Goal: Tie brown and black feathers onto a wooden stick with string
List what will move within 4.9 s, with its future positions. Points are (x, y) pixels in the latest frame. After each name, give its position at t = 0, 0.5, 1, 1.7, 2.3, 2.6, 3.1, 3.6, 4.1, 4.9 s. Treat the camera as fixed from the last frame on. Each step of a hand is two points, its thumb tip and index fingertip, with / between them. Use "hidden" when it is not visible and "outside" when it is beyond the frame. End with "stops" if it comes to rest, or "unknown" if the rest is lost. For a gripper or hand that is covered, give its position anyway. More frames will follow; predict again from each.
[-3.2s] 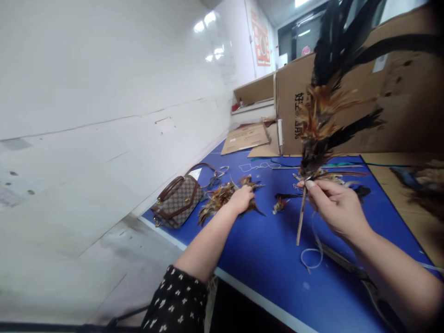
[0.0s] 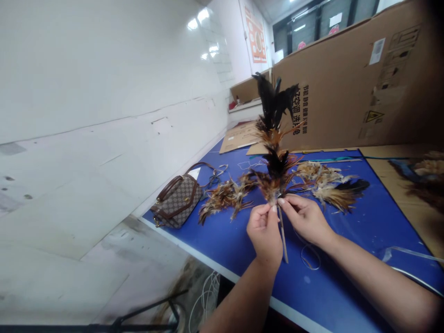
wooden stick with black and brown feathers: (274, 153) (269, 152) (279, 145) (274, 148) (268, 151) (270, 149) (283, 144) (284, 145) (269, 151) (271, 138)
left hand: (274, 207)/(271, 207) (278, 210)/(277, 212) (277, 211)/(277, 211) (273, 210)/(275, 211) (275, 215)/(273, 213) (274, 216)/(276, 221) (271, 212)/(276, 212) (275, 215)/(281, 209) (271, 210)/(277, 217) (272, 207)/(276, 216)
right hand: (279, 200)/(279, 212) (278, 203)/(280, 217) (277, 205)/(280, 218) (272, 208)/(273, 216) (271, 210)/(276, 228) (271, 213)/(273, 228) (273, 207)/(273, 211) (272, 207)/(273, 215) (272, 208)/(275, 225) (275, 205)/(275, 215)

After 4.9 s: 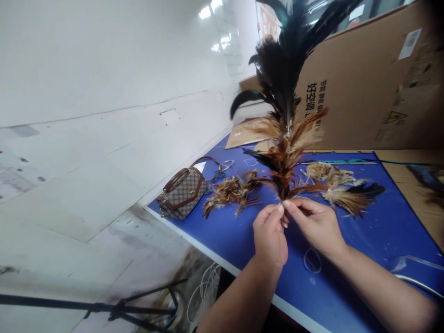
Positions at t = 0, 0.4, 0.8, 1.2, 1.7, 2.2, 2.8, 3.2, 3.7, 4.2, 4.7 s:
wooden stick with black and brown feathers: (287, 134) (300, 137) (302, 129) (322, 131) (319, 120) (299, 138) (292, 142) (291, 143) (293, 139) (299, 136) (303, 137)
small tuft of golden-brown feathers: hidden hidden hidden (235, 204) (237, 191) (279, 187) (282, 187) (283, 188) (279, 189) hidden hidden
white string: (312, 259) (307, 257) (306, 251) (307, 243) (304, 241) (299, 245) (298, 245) (299, 245) (297, 244) (298, 238) (301, 242)
left hand: (282, 206)/(286, 215) (281, 207)/(286, 212) (289, 218)/(292, 206) (242, 211)/(242, 206) (240, 200)/(240, 206) (283, 203)/(278, 203) (290, 205)/(281, 208) (290, 209)/(283, 213) (285, 206)/(282, 210) (286, 205)/(286, 208) (284, 211)/(289, 211)
right hand: (285, 203)/(284, 215) (284, 205)/(282, 212) (291, 201)/(290, 207) (306, 188)/(307, 189) (300, 190)/(300, 193) (288, 200)/(287, 206) (287, 201)/(290, 217) (288, 201)/(292, 218) (286, 203)/(284, 214) (288, 203)/(286, 210) (286, 203)/(286, 214)

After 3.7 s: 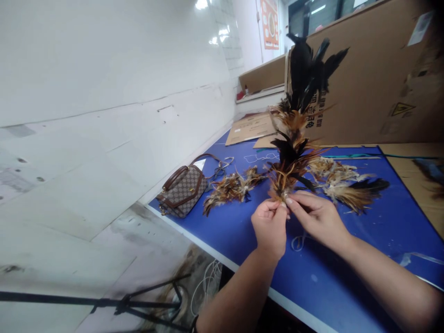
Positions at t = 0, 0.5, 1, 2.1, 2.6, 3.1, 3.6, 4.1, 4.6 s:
wooden stick with black and brown feathers: (295, 134) (300, 131) (305, 131) (297, 131) (309, 132) (296, 137) (298, 134) (304, 134) (306, 140)
left hand: (286, 204)/(283, 208) (287, 202)/(287, 206) (285, 208)/(290, 209) (283, 208)/(284, 209) (282, 213)/(288, 209) (282, 212)/(282, 209) (283, 210)/(286, 214) (282, 210)/(289, 212) (284, 213)/(292, 212)
right hand: (287, 201)/(285, 212) (289, 200)/(287, 207) (287, 200)/(287, 211) (285, 201)/(283, 209) (285, 202)/(283, 213) (283, 203)/(285, 220) (284, 206)/(286, 224) (285, 204)/(281, 211) (284, 205)/(282, 210)

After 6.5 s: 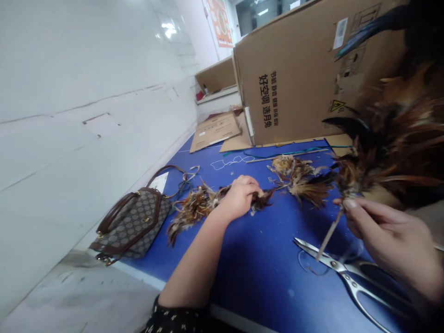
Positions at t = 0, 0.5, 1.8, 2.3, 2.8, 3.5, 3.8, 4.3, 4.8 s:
wooden stick with black and brown feathers: (385, 130) (380, 128) hidden (327, 151) (331, 150) (296, 170) (299, 171) (315, 164) (322, 159)
small tuft of dark brown feathers: (260, 199) (285, 213) (282, 214) hidden hidden hidden hidden hidden hidden
small tuft of reddish-brown feathers: hidden hidden (230, 181) (285, 210) (283, 206) (280, 212) (278, 212) (276, 210) (289, 204)
white string: (314, 264) (313, 264) hidden (312, 282) (312, 281) (309, 291) (307, 289) (309, 286) (309, 284)
left hand: (251, 191)/(263, 191) (271, 213)/(276, 206) (230, 187)/(235, 183) (286, 234)/(295, 220) (289, 217)/(270, 192) (301, 227)/(286, 229) (297, 224)/(284, 232) (292, 223)/(284, 213) (296, 221)/(296, 221)

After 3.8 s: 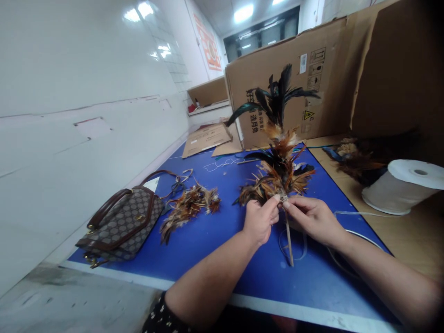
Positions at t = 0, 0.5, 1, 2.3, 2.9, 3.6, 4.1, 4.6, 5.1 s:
wooden stick with black and brown feathers: (281, 154) (292, 149) (297, 144) (324, 124) (311, 130) (278, 143) (279, 145) (280, 149) (274, 150)
small tuft of reddish-brown feathers: (267, 190) (265, 190) (275, 185) (281, 184) (278, 189) (275, 182) (273, 182) (270, 179) (273, 184)
white string: (293, 248) (295, 246) (295, 245) (291, 238) (294, 240) (290, 237) stops
left hand: (282, 195)/(273, 207) (279, 198)/(272, 192) (282, 197)/(282, 200) (283, 199)/(282, 211) (286, 203)/(283, 212) (277, 194)/(279, 202) (279, 197)/(272, 189) (274, 194)/(269, 194) (282, 196)/(278, 200)
right hand: (284, 205)/(280, 213) (288, 200)/(281, 202) (291, 197)/(286, 202) (288, 198)/(287, 205) (292, 200)/(293, 212) (292, 196)/(292, 205) (291, 196)/(289, 204) (289, 196)/(290, 207) (284, 201)/(283, 210)

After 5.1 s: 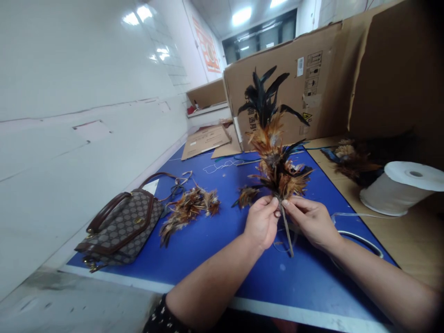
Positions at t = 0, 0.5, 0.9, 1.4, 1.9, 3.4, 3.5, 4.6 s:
wooden stick with black and brown feathers: (272, 153) (267, 152) (266, 149) (270, 145) (287, 141) (289, 143) (288, 143) (303, 144)
left hand: (281, 199)/(277, 202) (280, 200)/(276, 202) (281, 200)/(283, 204) (284, 201)/(286, 207) (283, 202)/(280, 209) (281, 204)/(285, 214) (281, 203)/(283, 213) (282, 203)/(277, 204)
right hand: (283, 203)/(282, 213) (284, 204)/(283, 216) (284, 206)/(287, 220) (287, 204)/(291, 221) (286, 205)/(286, 218) (286, 206)/(288, 220) (286, 207)/(288, 219) (285, 209)/(280, 214)

